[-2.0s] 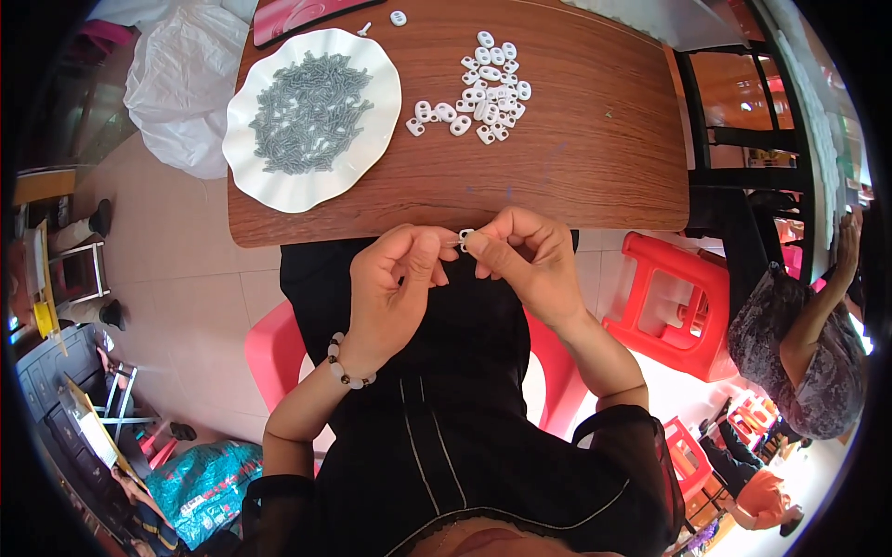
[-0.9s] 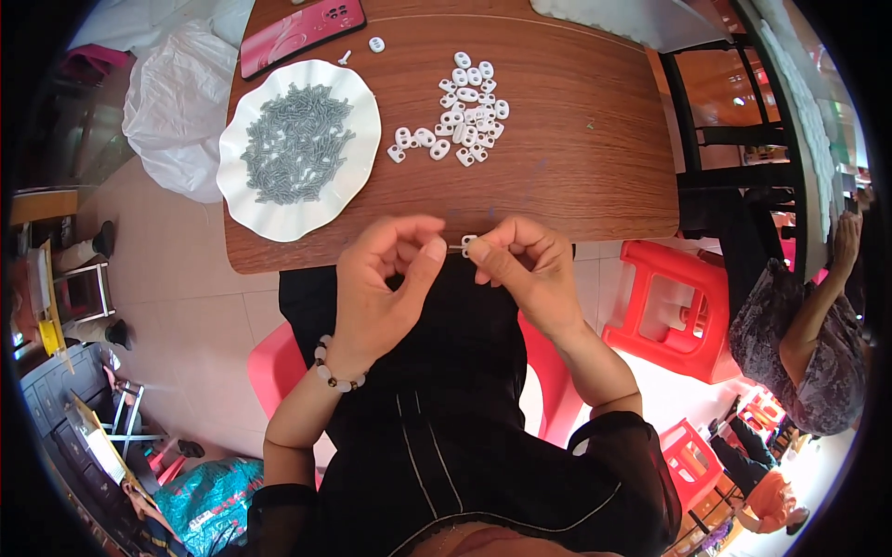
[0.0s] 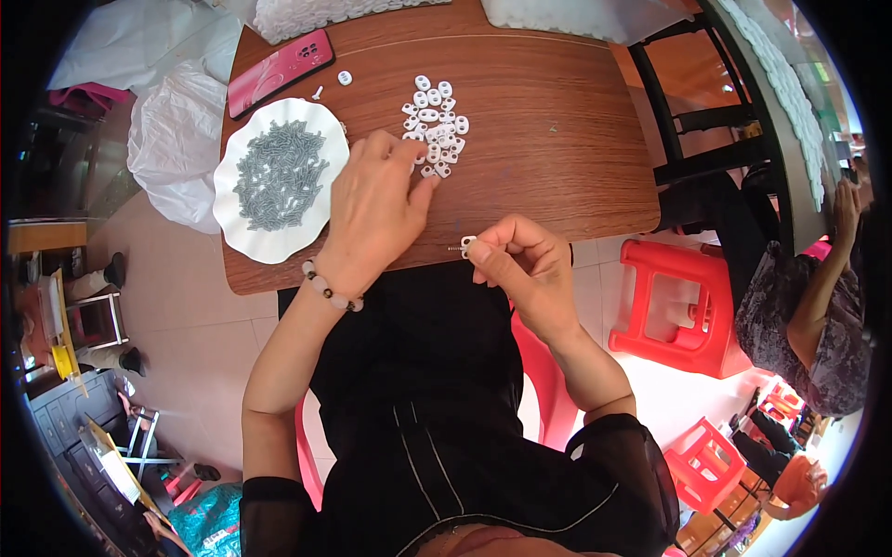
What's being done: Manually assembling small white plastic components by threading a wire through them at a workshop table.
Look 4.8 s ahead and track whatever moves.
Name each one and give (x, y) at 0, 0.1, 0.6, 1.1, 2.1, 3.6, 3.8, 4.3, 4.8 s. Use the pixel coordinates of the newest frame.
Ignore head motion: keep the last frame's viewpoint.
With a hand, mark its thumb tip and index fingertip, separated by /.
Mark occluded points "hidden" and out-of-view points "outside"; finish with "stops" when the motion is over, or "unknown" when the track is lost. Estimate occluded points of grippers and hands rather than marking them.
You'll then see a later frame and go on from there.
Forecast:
white plastic cord-lock insert: (468, 246) (463, 249) (453, 253) (451, 254) (459, 253) (440, 275) (431, 281) stops
small metal spring: (454, 248) (449, 251) (439, 256) (437, 257) (444, 256) (426, 279) (418, 284) stops
white oval cord-lock housing: hidden hidden hidden hidden (401, 247) (414, 278) stops
left hand: (428, 180)/(420, 154) (418, 172)/(410, 144) (419, 168)/(413, 143) (420, 146)/(410, 121) (383, 241)/(403, 235) (394, 273)/(417, 280) (389, 277)/(413, 285) stops
right hand: (475, 246)/(477, 256) (470, 249)/(474, 258) (460, 254)/(462, 263) (457, 255)/(462, 262) (464, 250)/(464, 256) (448, 277)/(448, 284) (439, 279)/(441, 289) stops

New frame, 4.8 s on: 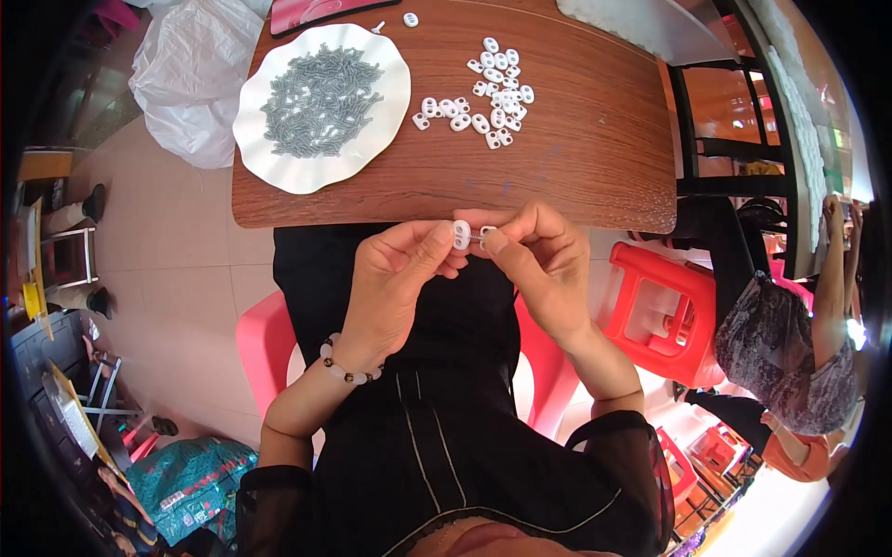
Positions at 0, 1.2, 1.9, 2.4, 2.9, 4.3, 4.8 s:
white plastic cord-lock insert: (488, 237) (488, 281) (495, 291) (489, 297) hidden hidden hidden
white oval cord-lock housing: (461, 234) (478, 275) (483, 287) (484, 293) (486, 292) (485, 233) (485, 196)
left hand: (442, 231)/(463, 236) (466, 270)/(478, 272) (476, 282)/(487, 284) (476, 291)/(488, 291) (478, 291)/(487, 299) (470, 224)/(485, 232) (461, 200)/(489, 211)
right hand: (495, 238)/(497, 247) (491, 307)/(455, 251) (486, 322)/(454, 258) (482, 319)/(453, 274) (480, 312)/(455, 276) (501, 231)/(477, 214) (506, 190)/(490, 169)

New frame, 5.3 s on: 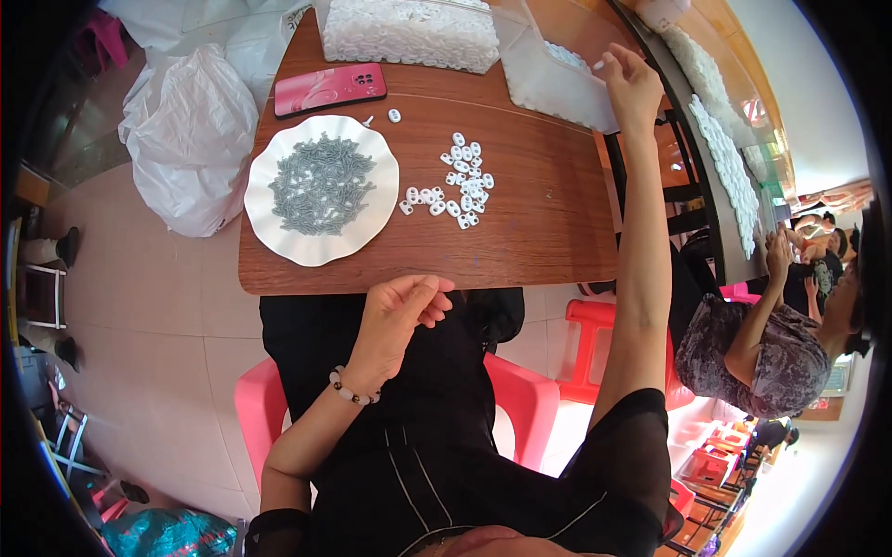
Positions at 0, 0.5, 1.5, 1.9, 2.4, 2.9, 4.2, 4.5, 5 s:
white plastic cord-lock insert: hidden hidden (418, 266) (423, 303) (410, 271) (437, 267) (434, 246) hidden hidden
left hand: (435, 279)/(453, 288) (440, 287)/(455, 299) (404, 263)/(412, 271) (414, 301)/(411, 297) (397, 266)/(402, 270) (427, 271)/(429, 269) (326, 161)/(328, 158) (319, 159)/(324, 148) (315, 175)/(319, 159)
right hand: (614, 57)/(616, 52) (477, 179)/(470, 167) (437, 274)/(432, 249) (449, 311)/(453, 275) (432, 294)/(439, 271) (441, 276)/(440, 269) (437, 251)/(438, 246) (374, 199)/(364, 197) (342, 185)/(333, 194)

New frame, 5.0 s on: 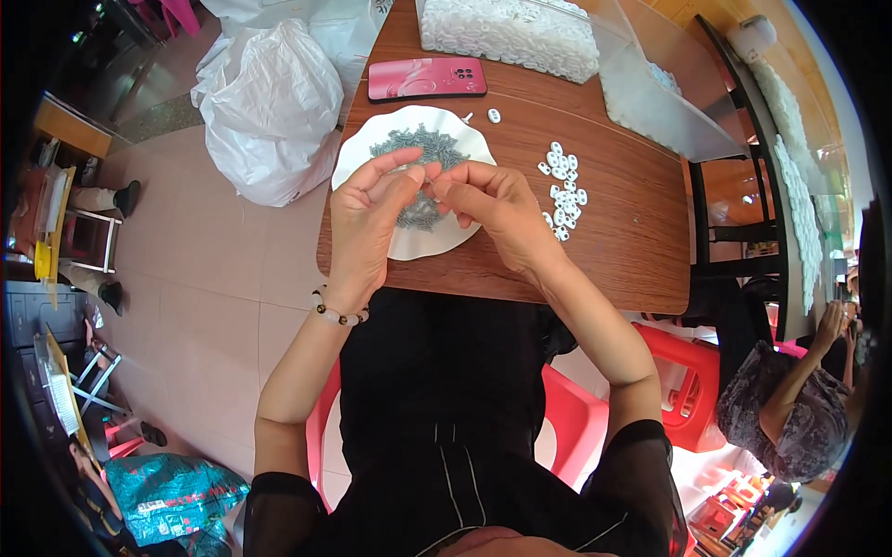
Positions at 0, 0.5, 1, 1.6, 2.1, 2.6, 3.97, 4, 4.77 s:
white plastic cord-lock insert: hidden hidden (531, 259) (545, 296) (540, 296) (536, 295) stops
small metal spring: hidden (453, 196) (507, 258) (536, 295) (532, 295) hidden (527, 289) stops
left hand: (418, 171)/(421, 154) (441, 198)/(444, 190) (500, 261)/(499, 258) (529, 295)/(528, 293) (526, 295)/(525, 294) (527, 296)/(525, 296) (520, 285)/(527, 286) (519, 284)/(526, 285) (523, 290)/(525, 291)
right hand: (444, 185)/(432, 192) (463, 205)/(462, 207) (534, 267)/(528, 254) (553, 301)/(548, 288) (547, 302)/(545, 289) (543, 300)/(541, 289) (541, 293)/(538, 281) (541, 293)/(537, 280) (539, 296)/(540, 295)

